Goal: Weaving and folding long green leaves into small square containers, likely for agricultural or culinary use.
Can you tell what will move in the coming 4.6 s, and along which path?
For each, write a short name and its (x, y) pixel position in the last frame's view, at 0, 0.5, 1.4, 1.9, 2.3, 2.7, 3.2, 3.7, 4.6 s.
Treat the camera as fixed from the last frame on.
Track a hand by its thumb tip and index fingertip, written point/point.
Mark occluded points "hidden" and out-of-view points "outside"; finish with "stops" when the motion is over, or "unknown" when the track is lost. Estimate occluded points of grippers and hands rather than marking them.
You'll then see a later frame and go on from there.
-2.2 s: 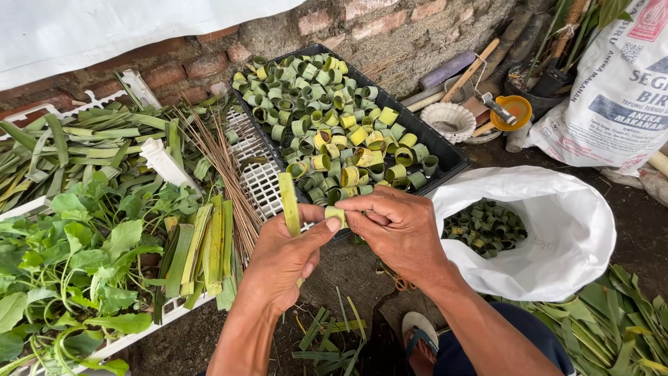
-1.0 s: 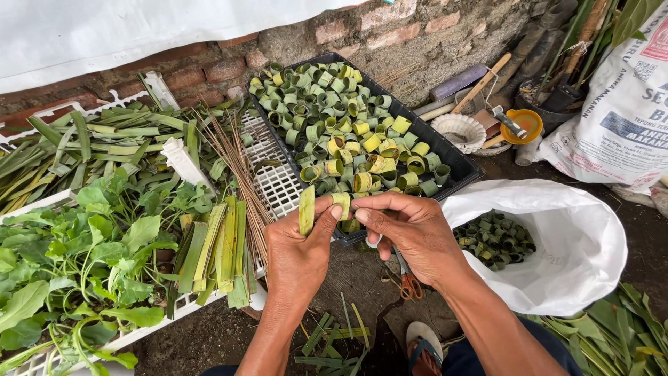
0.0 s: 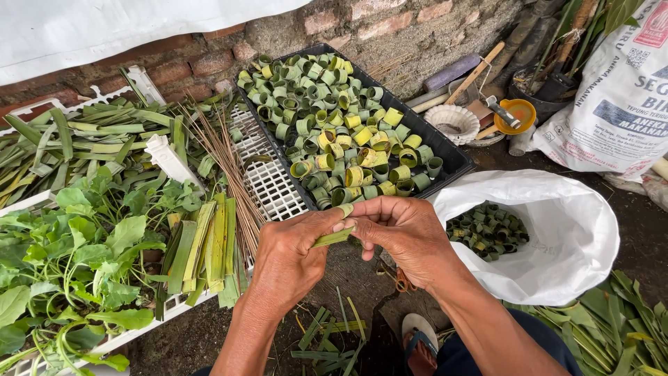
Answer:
pale green leaf ring: (345, 211) (333, 205) (337, 218) (339, 199) (348, 183) (359, 163) hidden hidden hidden
yellow-green leaf strip: (332, 238) (296, 208) (295, 212) (343, 224) (308, 182) (324, 155) (200, 155) (162, 204) (177, 190)
left hand: (319, 242)/(343, 214) (321, 213)/(329, 202) (324, 224)/(331, 215) (338, 221)/(346, 211) (345, 188)/(345, 184) (359, 169)/(353, 163) (233, 158)/(242, 156) (193, 206)/(203, 205) (193, 192)/(201, 183)
right hand: (354, 232)/(348, 219) (348, 221)/(344, 212) (352, 219)/(342, 214) (351, 208)/(344, 200) (370, 191)/(360, 190) (422, 164)/(414, 164) (431, 321)/(365, 295) (453, 259)/(434, 261) (269, 207)/(266, 207)

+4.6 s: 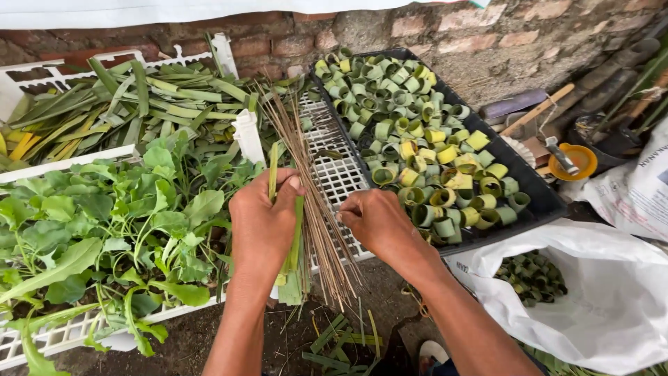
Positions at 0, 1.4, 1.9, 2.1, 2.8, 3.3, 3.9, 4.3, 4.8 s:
long thin palm-rib stick: hidden hidden hidden hidden hidden hidden hidden (298, 126) (313, 169)
left hand: (289, 182)/(297, 175) (284, 180)/(296, 178) (286, 177)/(298, 177) (287, 179)/(298, 179) (283, 178)/(294, 178) (283, 176)/(295, 176) (285, 177)/(297, 178) (313, 194)/(308, 192) (318, 200)/(316, 195)
right hand: (346, 212)/(340, 210) (336, 230)/(335, 228) (344, 221)/(338, 221) (337, 224)/(334, 226) (344, 218)/(340, 216) (318, 230)/(319, 230) (325, 220)/(323, 230) (317, 222)/(316, 224) (330, 233)/(322, 233)

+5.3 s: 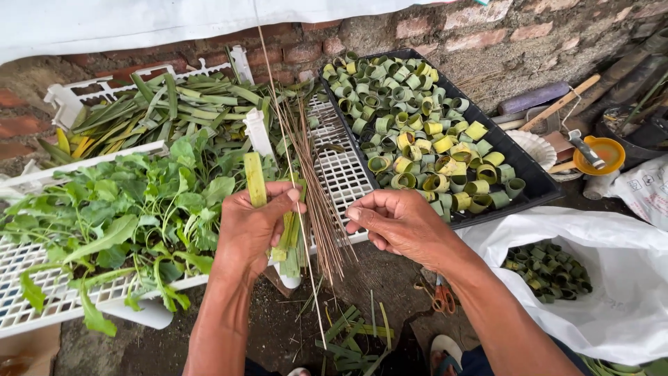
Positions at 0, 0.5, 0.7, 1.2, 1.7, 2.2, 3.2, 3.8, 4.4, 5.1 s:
yellow-green leaf strip: (256, 184) (274, 185) (305, 189) (374, 200) (398, 228) (414, 228) (408, 212) (424, 242) (424, 248) (410, 216)
long thin palm-rib stick: (290, 172) (316, 197) (349, 192) (566, 277) (556, 273) (566, 271) hidden hidden hidden hidden
left hand: (294, 195)/(295, 186) (312, 195)/(317, 187) (340, 202)/(348, 195) (379, 178)/(404, 171) (411, 213)/(426, 225) (419, 220)/(428, 222) (398, 216)/(396, 191) (421, 225)/(436, 228) (423, 236)/(423, 234) (399, 218)/(382, 165)
right hand: (354, 209)/(350, 219) (332, 324)/(307, 323) (339, 351)/(333, 343) (430, 223)/(413, 205) (445, 206)/(446, 183) (447, 203)/(452, 191) (424, 227)/(424, 200) (446, 215)/(447, 204) (443, 215)/(441, 190) (422, 226)/(418, 203)

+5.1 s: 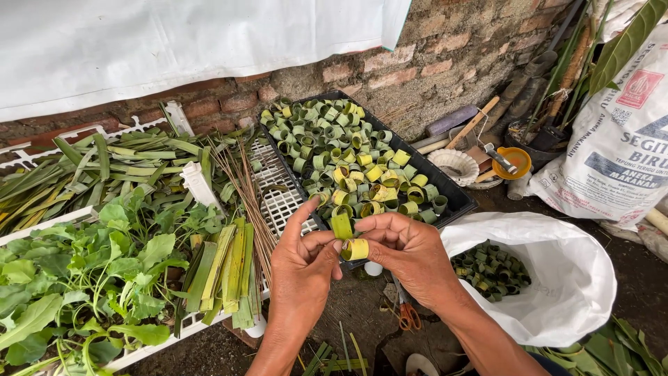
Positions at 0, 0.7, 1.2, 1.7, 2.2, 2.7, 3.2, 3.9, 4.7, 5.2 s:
yellow-green leaf strip: (351, 243) (357, 252) (357, 250) (347, 240) (349, 232) (353, 230) (354, 230) (354, 237) (360, 248) (360, 238)
long thin palm-rib stick: hidden hidden hidden hidden (480, 299) (500, 308) (487, 316) (529, 284) (497, 259) (510, 277)
left hand: (340, 247)/(317, 198) (345, 244)/(352, 240) (357, 255)/(353, 258) (344, 241)/(342, 240) (348, 241)/(348, 232) (351, 243)/(351, 230) (354, 244)/(354, 232) (347, 248)/(353, 236) (353, 257)/(358, 254) (358, 253)/(365, 243)
right hand: (364, 250)/(357, 229) (365, 253)/(361, 242) (367, 253)/(364, 245) (442, 226)/(406, 183) (373, 257)/(362, 238) (375, 258)/(359, 235) (373, 263)/(360, 240) (379, 255)/(372, 243) (378, 257)/(365, 250) (375, 254)/(369, 246)

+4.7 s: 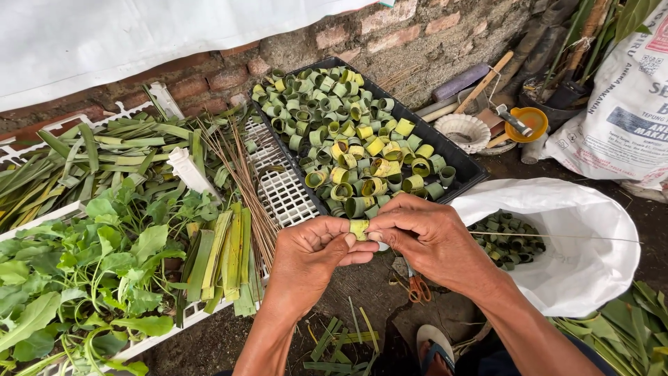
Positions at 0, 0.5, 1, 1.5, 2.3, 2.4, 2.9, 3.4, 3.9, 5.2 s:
yellow-green leaf strip: (359, 229) (359, 218) (351, 213) hidden hidden hidden hidden hidden hidden hidden
long thin palm-rib stick: (506, 234) (521, 251) (549, 248) (578, 277) (556, 276) (553, 276) (574, 283) (553, 275) hidden hidden
small bunch of leaf strips: hidden hidden hidden hidden hidden hidden (191, 220) (165, 213) (308, 216) (336, 201)
left hand: (353, 239)/(357, 235) (359, 234)/(365, 223) (350, 222)/(348, 212) (348, 148)/(345, 131) (201, 246)/(186, 260) (193, 250)/(183, 259) (177, 245)/(173, 248) (159, 229)/(166, 228) (306, 242)/(307, 231) (359, 209)/(358, 193)
right hand: (379, 237)/(365, 231) (376, 234)/(369, 226) (392, 219)/(383, 216) (439, 206)/(417, 192) (414, 222)/(397, 210) (414, 224)/(396, 212) (428, 222)/(410, 212) (409, 222)/(391, 214) (358, 245)/(347, 229) (399, 213)/(394, 187)

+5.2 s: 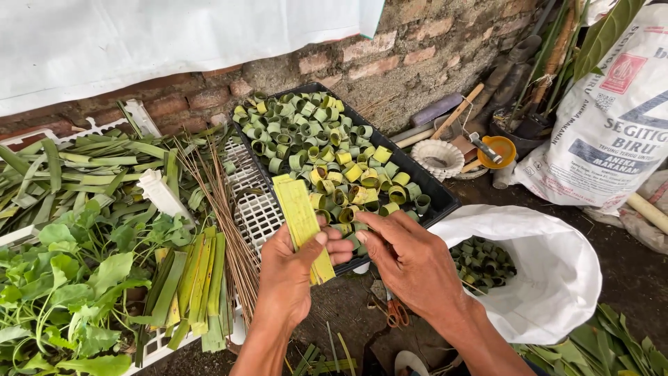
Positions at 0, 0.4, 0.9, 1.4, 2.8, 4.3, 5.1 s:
long thin palm-rib stick: hidden hidden hidden hidden hidden (488, 288) (485, 246)
small bunch of leaf strips: (303, 227) (329, 238) (330, 242) (300, 230) (280, 233) (278, 232) (292, 235)
yellow-green leaf strip: hidden (348, 252) (365, 264) (346, 245) (329, 247) (330, 244) (340, 254)
left hand: (325, 235)/(326, 218) (362, 262)/(353, 255) (361, 272)/(363, 271) (336, 253)/(328, 223) (326, 252)/(321, 247) (327, 256)/(326, 242) (333, 266)/(334, 260)
right hand: (364, 241)/(360, 214) (368, 239)/(366, 204) (381, 233)/(373, 210) (360, 256)/(354, 228) (356, 255)/(336, 231) (355, 263)/(344, 246) (360, 259)/(349, 254)

